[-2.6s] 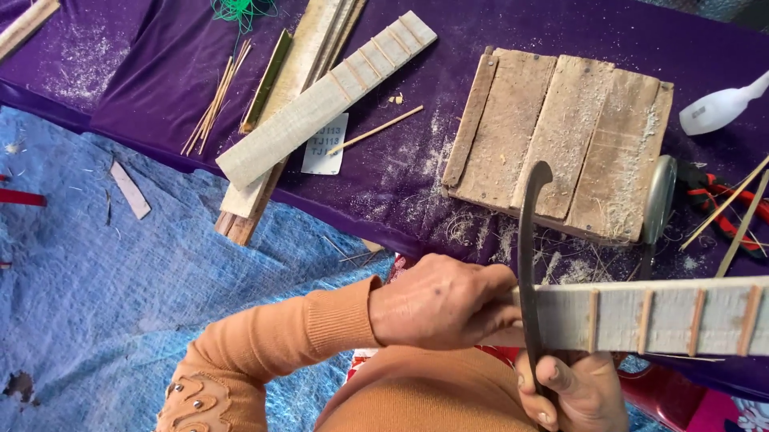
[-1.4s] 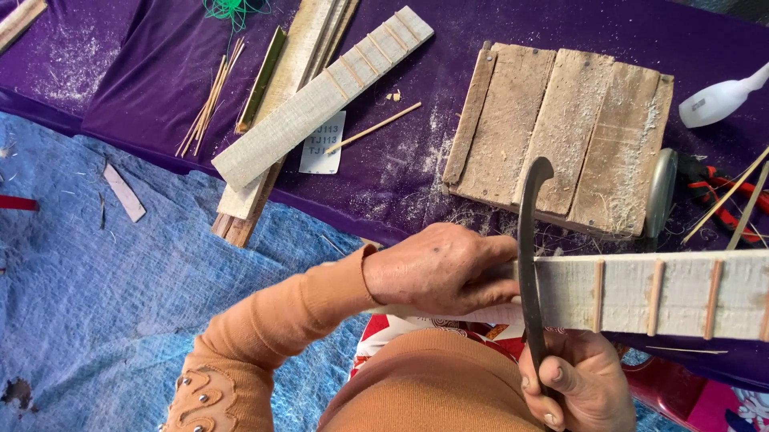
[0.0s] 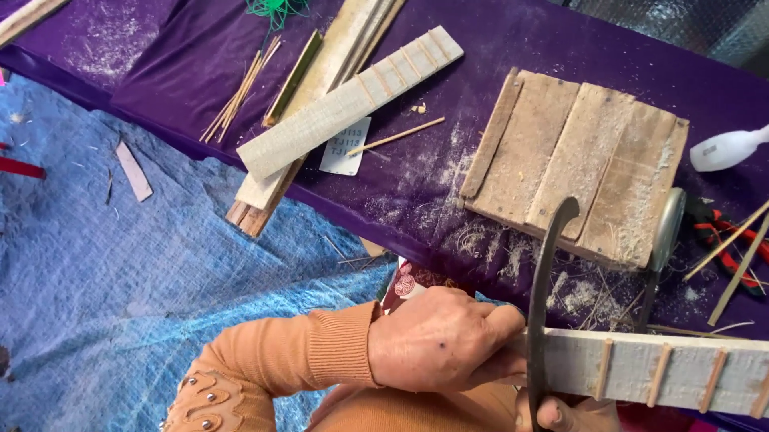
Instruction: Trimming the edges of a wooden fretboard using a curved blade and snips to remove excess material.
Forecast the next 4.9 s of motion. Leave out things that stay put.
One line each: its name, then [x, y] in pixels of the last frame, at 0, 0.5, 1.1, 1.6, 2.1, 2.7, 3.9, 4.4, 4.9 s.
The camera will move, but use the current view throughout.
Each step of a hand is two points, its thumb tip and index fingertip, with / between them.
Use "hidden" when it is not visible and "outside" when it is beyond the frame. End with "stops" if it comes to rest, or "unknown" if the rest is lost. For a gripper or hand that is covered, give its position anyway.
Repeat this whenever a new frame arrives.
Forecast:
pale wooden fretboard with four frets: [571, 362] [546, 288] [526, 232] [521, 245] [509, 252] [497, 250] [490, 242] [492, 245] [502, 242]
curved sickle with wooden handle: [536, 330] [573, 407] hidden hidden [700, 252] outside outside [706, 292] [706, 292]
white plastic glue bottle: [727, 149] [727, 149] [727, 149] [727, 149] [727, 149] [727, 149] [727, 149] outside [763, 90]
left hand: [528, 367]/[493, 336] [524, 296]/[495, 278] [497, 254]/[497, 233] [495, 266]/[502, 247] [490, 262]/[487, 253] [483, 260]/[484, 252] [477, 246]/[479, 239] [485, 248]/[485, 240] [496, 247]/[496, 240]
right hand: [543, 405]/[531, 405] [580, 357]/[562, 371] [722, 329]/[698, 304] outside [756, 202]/outside outside outside [725, 95]/outside [721, 114]/[763, 115]

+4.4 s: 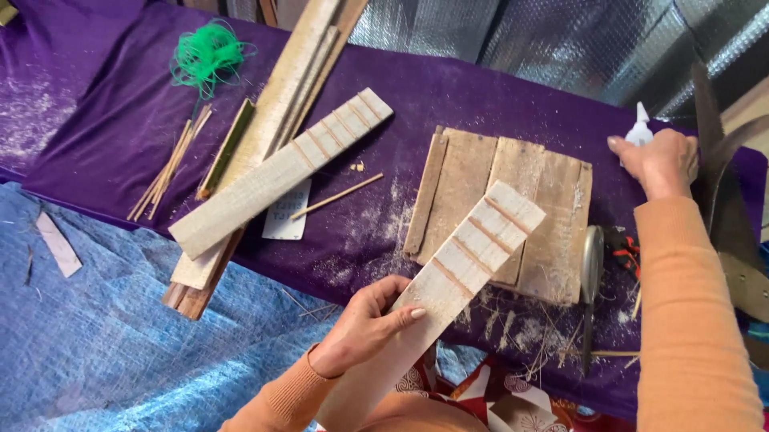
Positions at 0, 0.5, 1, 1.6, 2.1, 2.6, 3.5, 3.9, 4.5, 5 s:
pale wooden fretboard with four frets: [430, 305] [438, 301] [438, 304] [464, 308] [466, 295] [505, 327] [486, 286] [479, 266] [482, 270] [461, 247]
white plastic glue bottle: [639, 132] [633, 135] [635, 162] [620, 169] stops
large metal scissors: [590, 288] [590, 288] [590, 288] [586, 289] [605, 332] [624, 377] [542, 391] [528, 391] [535, 391] [519, 375]
left hand: [423, 310]/[424, 298] [432, 309]/[434, 298] [433, 309]/[436, 299] [446, 322]/[444, 306] [444, 323]/[440, 297] [466, 351]/[477, 333] [458, 303]/[463, 288] [467, 273]/[469, 264] [463, 280]/[463, 269] [454, 241]/[459, 238]
right hand: [610, 134]/[656, 146] [611, 150]/[642, 149] [602, 170]/[639, 156] [602, 256]/[605, 235] unknown

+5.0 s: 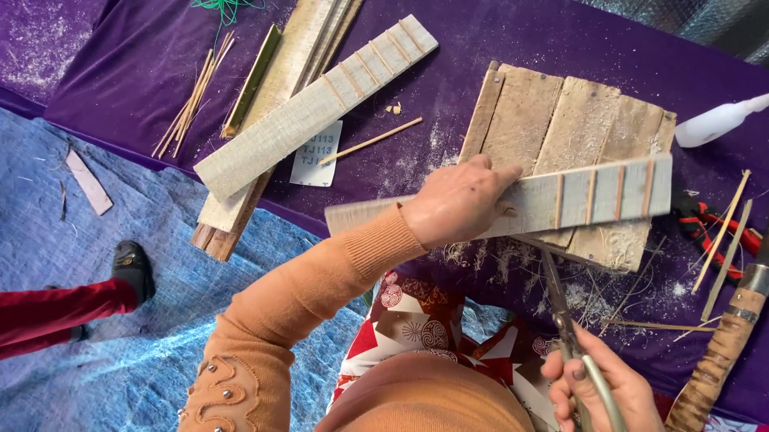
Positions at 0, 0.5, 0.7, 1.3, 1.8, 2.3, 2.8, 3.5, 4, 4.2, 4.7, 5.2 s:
pale wooden fretboard with four frets: [511, 204] [507, 199] [506, 200] [504, 199] [503, 198] stops
large metal scissors: [570, 344] [565, 310] [560, 306] [564, 303] [552, 299] [538, 290] [539, 303] [536, 287] [534, 270] [531, 265] [530, 254] [529, 233]
left hand: [504, 197]/[509, 194] [517, 247]/[521, 166] [510, 233]/[521, 166] [510, 234]/[520, 167] [512, 235]/[519, 167] [511, 229]/[518, 167] [511, 232]/[517, 165] [510, 236]/[518, 166] [510, 235]/[513, 166] stops
right hand: [566, 366]/[565, 323] [583, 339]/[554, 311] [580, 333]/[553, 309] [579, 339]/[577, 312] [560, 337]/[564, 306] [539, 326]/[555, 291] [545, 344]/[559, 305] [542, 320]/[554, 289] [544, 307]/[562, 279] [541, 300]/[557, 277] [541, 295]/[562, 270] [538, 279]/[555, 253]

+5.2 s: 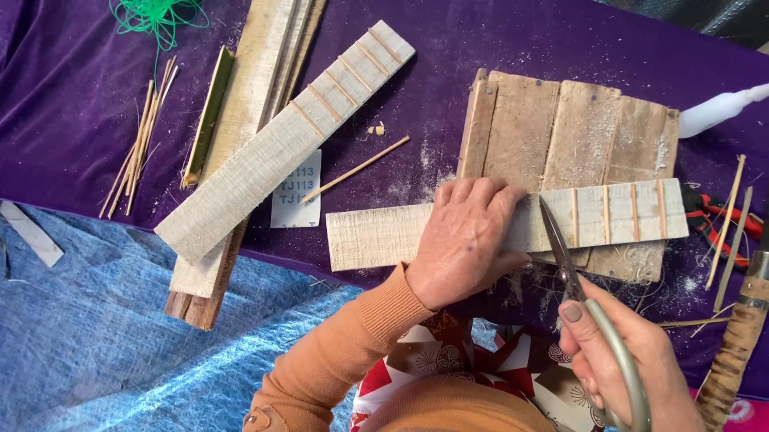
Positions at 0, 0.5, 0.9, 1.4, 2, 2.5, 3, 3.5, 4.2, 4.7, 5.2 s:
large metal scissors: [578, 296] [578, 300] [577, 297] [583, 351] [560, 359] [561, 353] [564, 350] [567, 340] [565, 340] [566, 322] [565, 322]
right hand: [566, 311]/[574, 274] [565, 308]/[560, 278] [563, 308]/[557, 280] [578, 381]/[587, 326] [548, 383]/[564, 327] [548, 375]/[566, 319] [551, 372]/[566, 313] [552, 359]/[567, 297] [553, 357]/[567, 297] [552, 342]/[565, 281] [550, 338]/[564, 279]

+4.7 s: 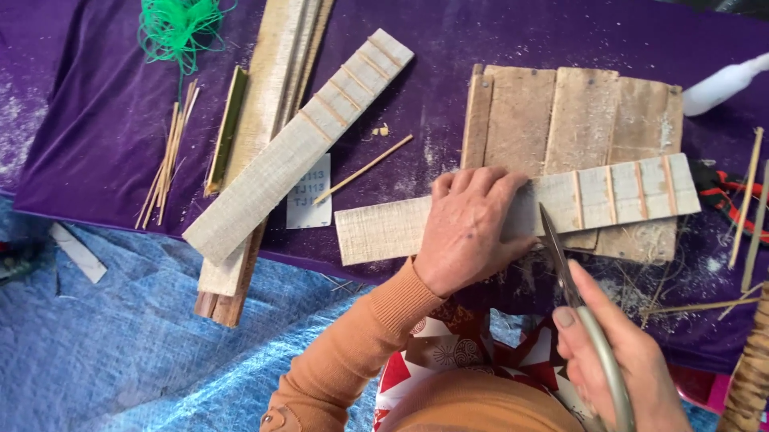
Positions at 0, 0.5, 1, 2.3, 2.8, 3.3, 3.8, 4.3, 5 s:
large metal scissors: [576, 304] [575, 304] [571, 282] [571, 278] [633, 318] [602, 337] [590, 341] [580, 337] [575, 335]
right hand: [561, 323]/[574, 264] [560, 319]/[573, 262] [556, 300]/[574, 246] [554, 293]/[573, 237] [655, 352]/[623, 277] [644, 395]/[576, 332] [654, 393]/[560, 332] [602, 361]/[547, 331] [589, 362]/[546, 338]

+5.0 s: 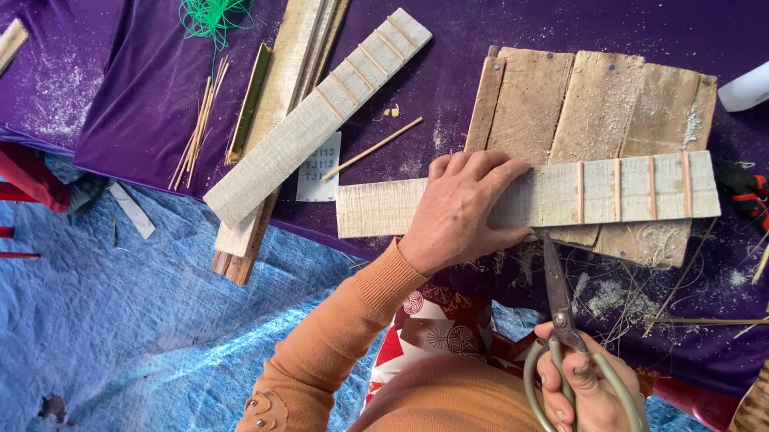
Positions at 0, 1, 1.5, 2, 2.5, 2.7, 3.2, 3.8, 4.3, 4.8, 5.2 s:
pale wooden fretboard with four frets: [526, 198] [521, 196] [513, 195] [511, 195] [510, 197] [509, 195] [508, 197] [508, 197] [509, 196] [512, 196] [519, 195]
large metal scissors: [565, 331] [566, 332] [568, 327] [567, 329] [568, 328] [567, 312] [569, 313] [566, 286] [564, 272] [560, 264] [578, 334]
right hand: [571, 359]/[537, 332] [541, 347]/[550, 316] [540, 338]/[551, 312] [539, 337]/[555, 308] [538, 336]/[549, 307] [538, 324]/[545, 298] [539, 318]/[546, 294] [534, 291]/[535, 273] [532, 282]/[532, 267] [531, 279]/[531, 258] [561, 365]/[557, 315]

